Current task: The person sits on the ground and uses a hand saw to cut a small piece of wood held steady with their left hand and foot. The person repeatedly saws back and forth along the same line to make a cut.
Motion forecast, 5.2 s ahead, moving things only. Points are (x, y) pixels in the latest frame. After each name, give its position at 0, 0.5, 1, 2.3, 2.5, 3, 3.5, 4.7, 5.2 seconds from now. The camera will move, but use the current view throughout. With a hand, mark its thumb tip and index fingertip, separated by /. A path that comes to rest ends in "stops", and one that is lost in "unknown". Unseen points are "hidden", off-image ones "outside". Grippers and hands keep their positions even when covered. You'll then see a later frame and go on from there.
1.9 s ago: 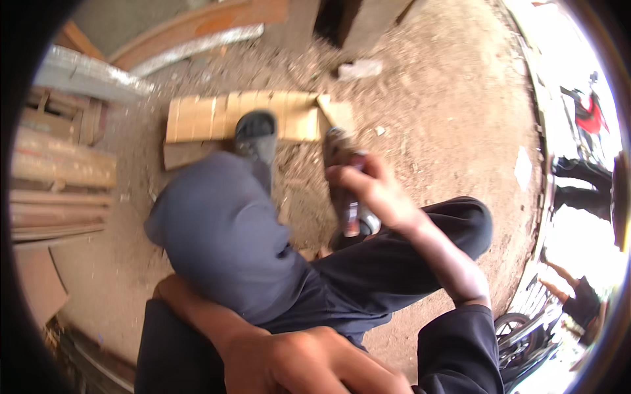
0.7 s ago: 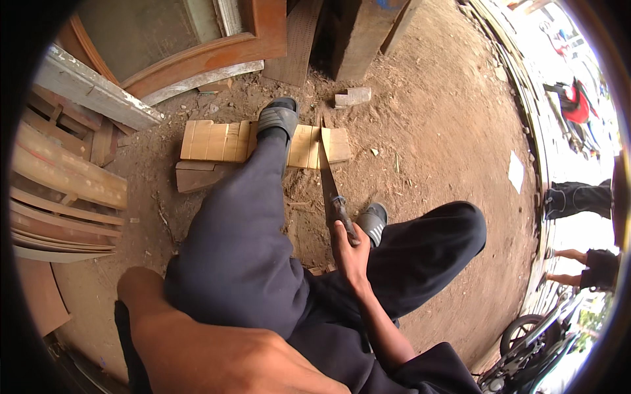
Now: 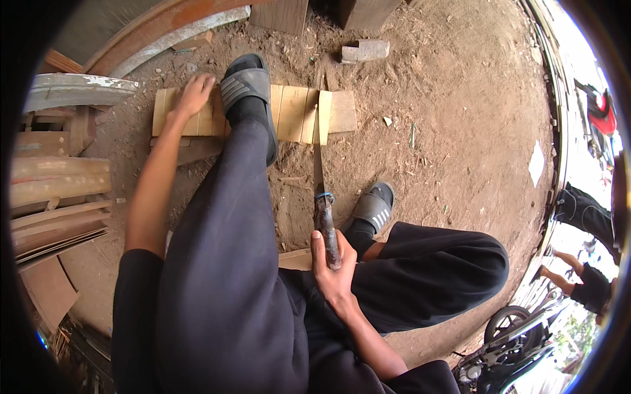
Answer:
hand saw with dark handle: (320, 182) (333, 153) (335, 165) (346, 159) (355, 144) (348, 176) (346, 184) (378, 170) (390, 163)
light wooden board with cut grooves: (242, 112) (237, 116) (241, 113) (233, 114) (238, 111) (241, 114) (243, 110) (227, 99) (245, 115)
left hand: (212, 79)/(205, 77) (202, 103)/(196, 102) (206, 105)/(198, 104) (210, 114)/(197, 98) (222, 137)/(221, 106) (218, 142)/(224, 101) (217, 140)/(231, 85) (231, 86)/(211, 87) (239, 95)/(222, 105)
right hand: (315, 232)/(321, 251) (339, 194)/(346, 218) (340, 210)/(347, 233) (363, 196)/(365, 215) (378, 173)/(374, 182) (366, 222)/(369, 238) (362, 232)/(358, 234) (385, 228)/(389, 243) (391, 216)/(390, 230)

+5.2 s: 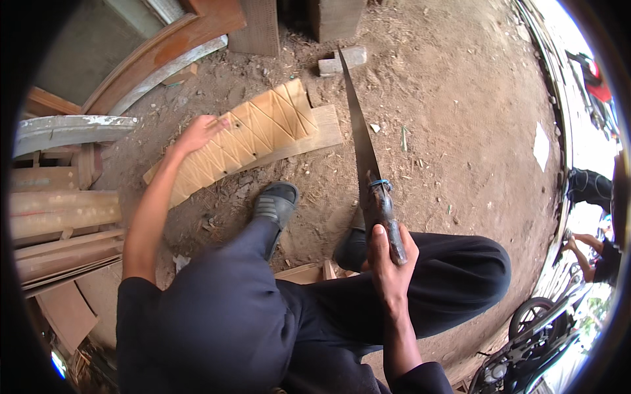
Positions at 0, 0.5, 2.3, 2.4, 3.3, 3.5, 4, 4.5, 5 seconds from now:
hand saw with dark handle: (371, 172) (341, 172) (315, 160) (311, 157) (312, 156) (323, 165) (323, 176) (315, 157) (320, 152)
left hand: (227, 122)/(214, 133) (255, 166)/(250, 106) (222, 151)/(205, 125) (220, 152)/(202, 126) (218, 151)/(209, 129) (224, 135)/(222, 113) (286, 162)/(286, 100) (286, 157)/(285, 98) (286, 161)/(290, 102)
right hand: (377, 227)/(379, 241) (351, 222)/(358, 239) (317, 211)/(329, 225) (315, 206)/(326, 220) (315, 200)/(326, 216) (324, 208)/(335, 224) (329, 215)/(338, 236) (322, 201)/(327, 219) (320, 197)/(324, 213)

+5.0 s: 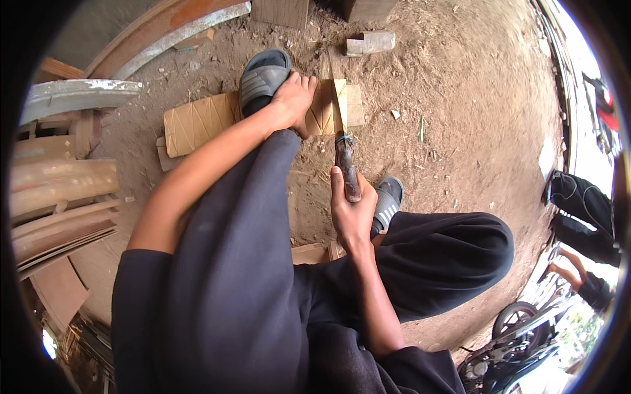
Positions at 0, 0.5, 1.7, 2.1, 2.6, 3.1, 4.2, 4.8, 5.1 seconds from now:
hand saw with dark handle: (342, 131) (341, 149) (352, 165) (347, 134) (337, 132) (350, 158) (360, 172) (325, 154) (327, 147)
light wooden board with cut grooves: (255, 114) (253, 117) (252, 114) (257, 113) (251, 114) (251, 115) (257, 113) (242, 134) (242, 134)
left hand: (299, 137)/(308, 78) (299, 137)/(308, 78) (298, 135)/(302, 77) (298, 135)/(304, 76) (298, 139)/(305, 77) (296, 135)/(297, 74) (300, 138)/(308, 83) outside outside
right hand: (340, 177)/(341, 193) (345, 196)/(345, 211) (358, 211)/(363, 232) (347, 182)/(350, 197) (339, 177)/(343, 194) (354, 210)/(360, 226) (366, 208)/(367, 224) (308, 201)/(319, 208) (324, 200)/(333, 202)

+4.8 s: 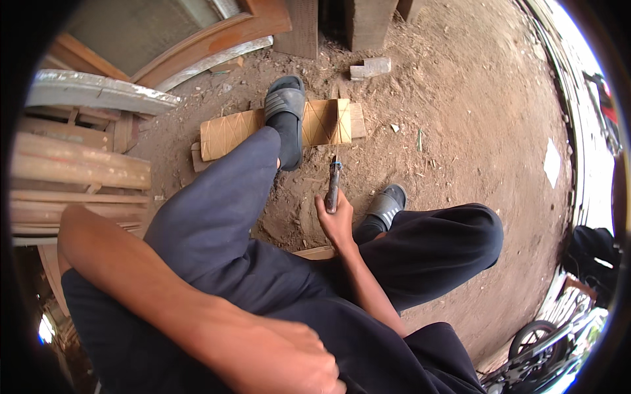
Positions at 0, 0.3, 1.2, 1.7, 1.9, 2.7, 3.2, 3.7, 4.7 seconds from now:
hand saw with dark handle: (336, 158) (338, 152) (347, 164) (355, 144) (356, 141) (353, 143) (350, 160) (353, 171) (357, 184)
light wooden board with cut grooves: (275, 127) (275, 127) (287, 126) (285, 122) (283, 122) (288, 116) stops
left hand: outside/(304, 384) (363, 384)/outside (269, 111)/(266, 97) (301, 93)/(300, 76) (295, 93)/(295, 75) (258, 120)/(262, 100) (292, 108)/(292, 85) (272, 102)/(274, 82) (314, 139)/(324, 87)
right hand: (321, 195)/(330, 203) (335, 195)/(343, 200) (342, 184)/(341, 208) (341, 182)/(353, 187) (348, 172)/(355, 186) (350, 171)/(355, 186) (347, 192)/(355, 208) (349, 203)/(357, 221) (348, 220)/(354, 237)

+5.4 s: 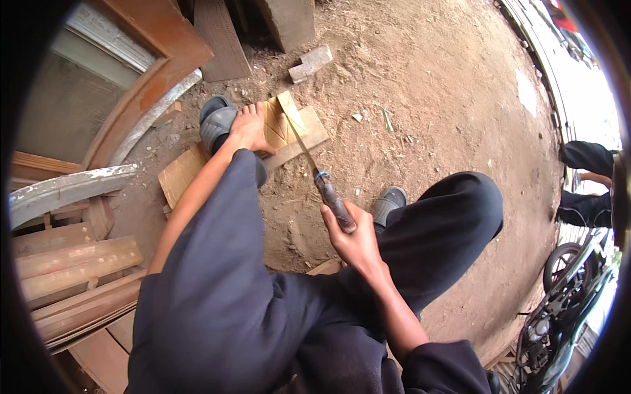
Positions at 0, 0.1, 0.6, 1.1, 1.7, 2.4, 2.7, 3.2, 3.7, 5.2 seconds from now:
hand saw with dark handle: (315, 169) (321, 188) (343, 208) (321, 187) (330, 198) (326, 184) (333, 206) (317, 189) (348, 224) (342, 212)
right hand: (329, 220)/(340, 232) (332, 237)/(341, 248) (349, 258)/(360, 271) (336, 237)/(347, 249) (346, 253)/(354, 262) (339, 242)/(347, 250) (344, 254)/(349, 260) (330, 239)/(341, 248) (359, 270)/(366, 280) (349, 256)/(356, 265)

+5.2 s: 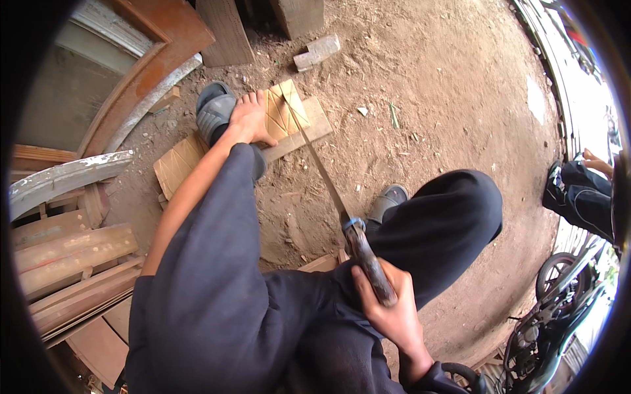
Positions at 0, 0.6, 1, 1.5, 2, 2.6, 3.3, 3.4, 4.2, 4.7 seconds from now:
hand saw with dark handle: (344, 213) (325, 182) (330, 203) (333, 202) (322, 178) (340, 225) (328, 196) (327, 184) (325, 198) (345, 235)
left hand: (273, 145)/(258, 90) (275, 146)/(260, 91) (272, 148)/(257, 92) (273, 146)/(258, 89) (276, 146)/(261, 89) (272, 146)/(256, 87) (281, 134)/(261, 93) (284, 134)/(264, 94) (279, 136)/(258, 96) (273, 133)/(253, 95)
right hand: (348, 260)/(355, 269) (329, 239)/(341, 251) (338, 254)/(349, 264) (343, 253)/(349, 262) (330, 236)/(342, 247) (350, 279)/(351, 284) (336, 250)/(344, 259) (334, 239)/(342, 248) (332, 251)/(342, 263) (349, 293)/(353, 296)

